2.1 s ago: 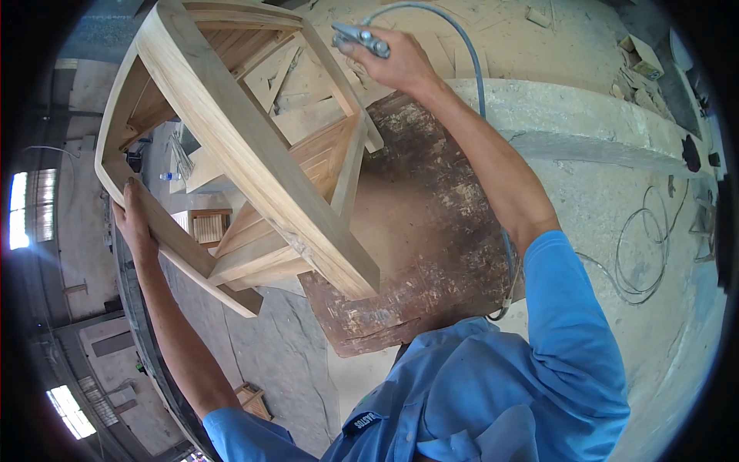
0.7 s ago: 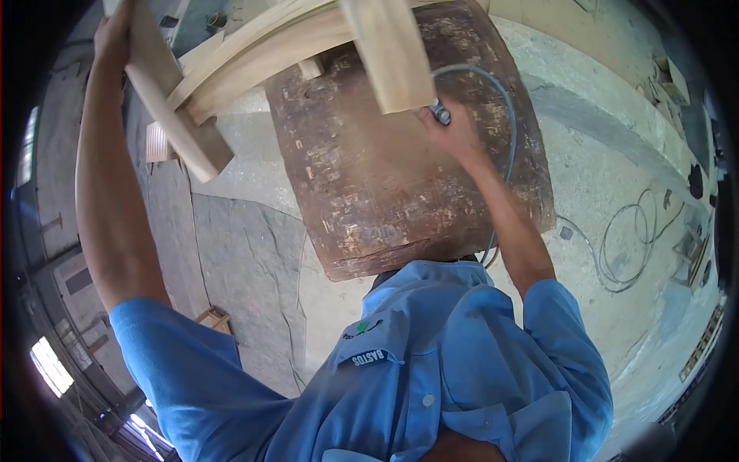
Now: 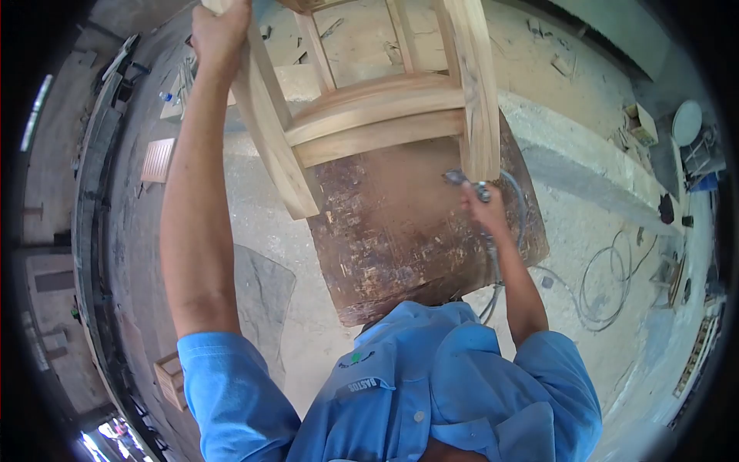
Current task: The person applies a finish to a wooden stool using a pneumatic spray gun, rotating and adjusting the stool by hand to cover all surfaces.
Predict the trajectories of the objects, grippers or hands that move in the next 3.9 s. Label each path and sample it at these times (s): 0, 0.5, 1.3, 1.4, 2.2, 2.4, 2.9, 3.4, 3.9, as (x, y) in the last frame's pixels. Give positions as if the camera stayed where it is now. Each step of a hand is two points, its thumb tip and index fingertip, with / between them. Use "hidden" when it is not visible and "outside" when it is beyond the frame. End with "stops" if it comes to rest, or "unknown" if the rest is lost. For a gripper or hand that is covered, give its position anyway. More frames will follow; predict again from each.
slatted wooden stool: (369, 75) (370, 91) (402, 146) (402, 162) (414, 235) (399, 221) (406, 209) (431, 163) (432, 141)
metal spray gun with hose: (469, 185) (528, 202) (426, 370) (433, 368) (490, 358) (493, 360) (526, 345) (565, 321) (589, 312)
worn brown square turntable: (421, 208) (421, 208) (421, 208) (421, 208) (432, 237) (423, 226) (433, 227) (442, 220) (444, 219)
left hand: outside (229, 3)/(230, 15) (264, 66)/(255, 59) (276, 94)/(262, 86) (343, 306)/(318, 282) (326, 291)/(308, 270) (416, 318)/(390, 297) (379, 259)/(354, 258) (362, 247)/(337, 244)
right hand: (464, 186)/(464, 188) (525, 207)/(521, 214) (424, 387)/(423, 355) (428, 385)/(427, 354) (480, 367)/(489, 344) (484, 370)/(493, 347) (520, 356)/(524, 333) (561, 333)/(560, 310) (584, 333)/(584, 295)

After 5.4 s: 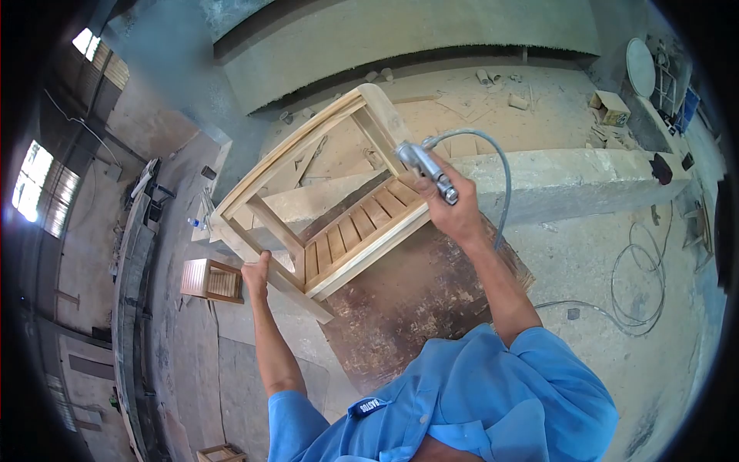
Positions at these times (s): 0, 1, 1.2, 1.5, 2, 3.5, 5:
slatted wooden stool: (329, 202) (319, 210) (314, 213) (317, 215) (322, 208) (317, 216) (317, 213)
metal spray gun with hose: (427, 170) (376, 313) (374, 313) (359, 321) (380, 305) (346, 319) (377, 179)
left hand: (265, 252)/(262, 257) (258, 253)/(248, 254) (247, 249)/(238, 246) (232, 230)/(228, 231) (232, 225)/(229, 228) (230, 229)/(227, 229) (229, 232)/(223, 233)
right hand: (415, 182)/(424, 153) (374, 329)/(371, 300) (370, 330)/(369, 302) (357, 339)/(355, 308) (375, 321)/(376, 292) (347, 333)/(342, 305) (367, 189)/(374, 173)

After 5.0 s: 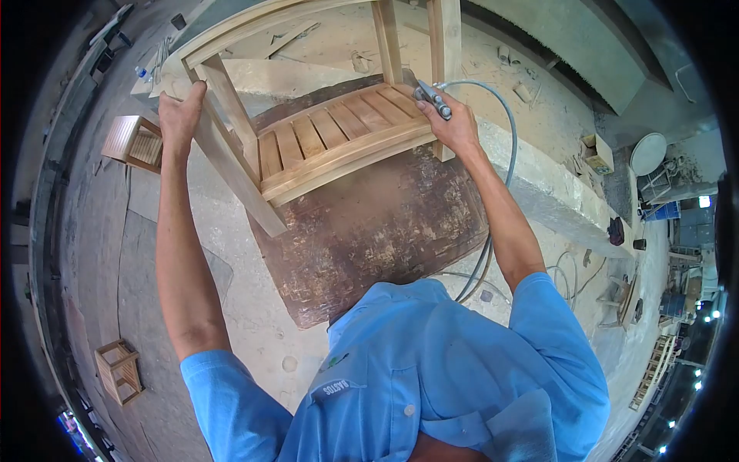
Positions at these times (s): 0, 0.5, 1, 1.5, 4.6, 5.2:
slatted wooden stool: (329, 98) (326, 89) (334, 88) (345, 90) (350, 114) (350, 105)
metal spray gun with hose: (432, 98) (434, 83) (382, 67) (300, 126) (364, 272) (474, 256)
left hand: (199, 84)/(187, 84) (202, 86)/(190, 81) (203, 89)/(195, 81) (206, 92)/(195, 84) (260, 8)/(259, 0) outside
right hand: (418, 102)/(428, 89) (419, 86)/(428, 72) (364, 79)/(366, 59) (286, 142)/(288, 122) (363, 289)/(359, 258) (457, 263)/(471, 244)

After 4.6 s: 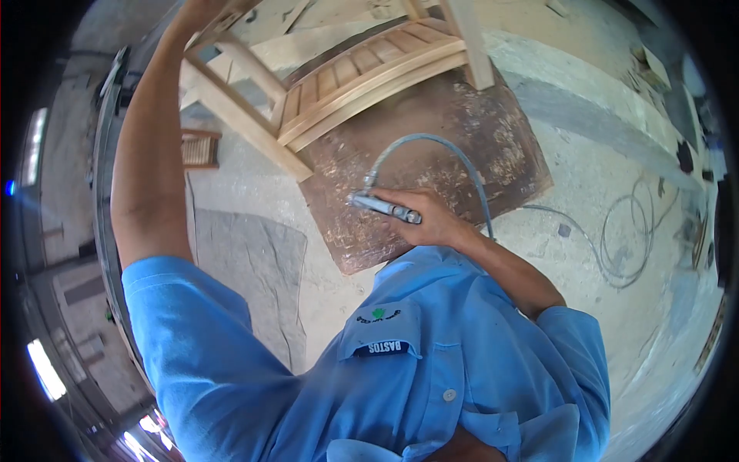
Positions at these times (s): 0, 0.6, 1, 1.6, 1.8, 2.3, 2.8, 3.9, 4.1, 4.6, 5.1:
slatted wooden stool: (341, 52) (335, 41) (336, 47) (386, 102) (389, 103) (400, 115) (418, 109) (454, 125) (451, 132) stops
metal spray gun with hose: (382, 206) (505, 168) (388, 204) (516, 213) (494, 239) (417, 245) (484, 273) (597, 356) (608, 339) (641, 321) (624, 296)
worn brown square turntable: (413, 150) (413, 150) (413, 150) (417, 172) (421, 173) (424, 174) (431, 174) (436, 153) (430, 156) stops
left hand: (218, 2)/outside outside (238, 6)/outside (326, 135)/(318, 82) (328, 140)/(323, 89) (335, 142)/(329, 90) (320, 143)/(323, 91) (401, 255)/(410, 221) (389, 254)/(396, 222) (382, 250)/(389, 225) (425, 299)/(420, 294)
right hand: (384, 225)/(375, 191) (484, 179)/(499, 154) (384, 223)/(389, 182) (498, 219)/(518, 200) (483, 246)/(498, 221) (406, 261)/(411, 228) (475, 286)/(479, 257) (591, 372)/(602, 338) (598, 358)/(611, 321) (631, 339)/(645, 302) (615, 309)/(627, 278)

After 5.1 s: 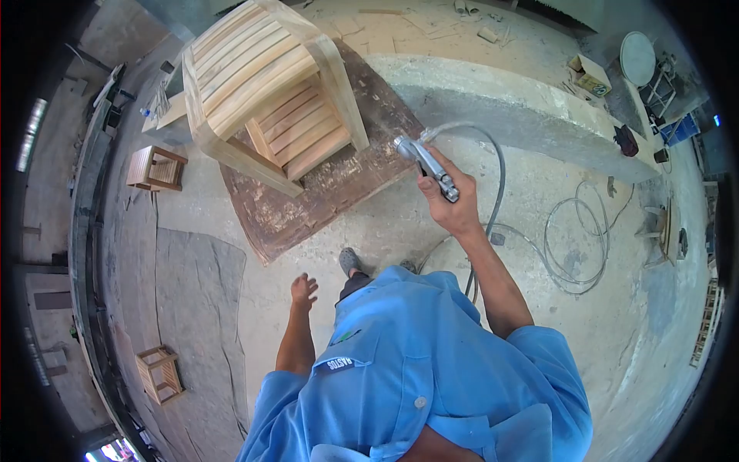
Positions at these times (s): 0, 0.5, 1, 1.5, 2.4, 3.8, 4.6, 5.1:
slatted wooden stool: (271, 90) (271, 90) (271, 90) (271, 90) (271, 90) (251, 79) (248, 66) (247, 66)
metal spray gun with hose: (428, 166) (421, 194) (436, 130) (298, 215) (320, 214) (251, 139) (251, 3) outside
left hand: (304, 273)/(305, 274) (322, 321)/(322, 322) (323, 307)/(322, 305) (333, 328)/(334, 326) (331, 337)/(333, 337) (258, 166)/(245, 159) (262, 162)/(254, 156) (261, 159)/(252, 153)
right hand: (416, 179)/(426, 148) (412, 197)/(420, 182) (421, 160)/(428, 117) (304, 250)/(292, 197) (314, 232)/(313, 201) (248, 175)/(259, 119) (239, 8)/(260, 5) outside

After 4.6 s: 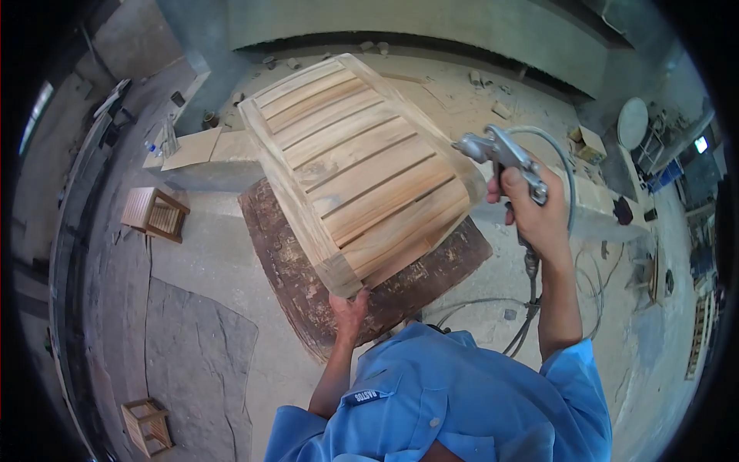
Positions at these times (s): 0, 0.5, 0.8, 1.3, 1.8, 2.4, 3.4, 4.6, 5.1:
slatted wooden stool: (358, 167) (358, 166) (355, 170) (349, 169) (337, 170) (328, 166) (331, 174) (352, 186) (354, 174)
metal spray gun with hose: (502, 158) (505, 144) (530, 162) (528, 161) (444, 192) (353, 176) (339, 160) (413, 205) (446, 237)
left hand: (366, 287)/(353, 277) (366, 285)/(354, 275) (369, 285)/(353, 274) (373, 282)/(350, 271) (369, 281)/(349, 271) (368, 281)/(346, 271) (370, 282)/(344, 270) (369, 303)/(342, 289) (364, 298)/(338, 285)
right hand: (506, 170)/(495, 154) (507, 153)/(493, 141) (530, 169)/(524, 178) (536, 173)/(519, 166) (443, 220)/(426, 172) (335, 198)/(331, 174) (328, 192)/(322, 153) (411, 257)/(392, 184) (440, 286)/(425, 210)

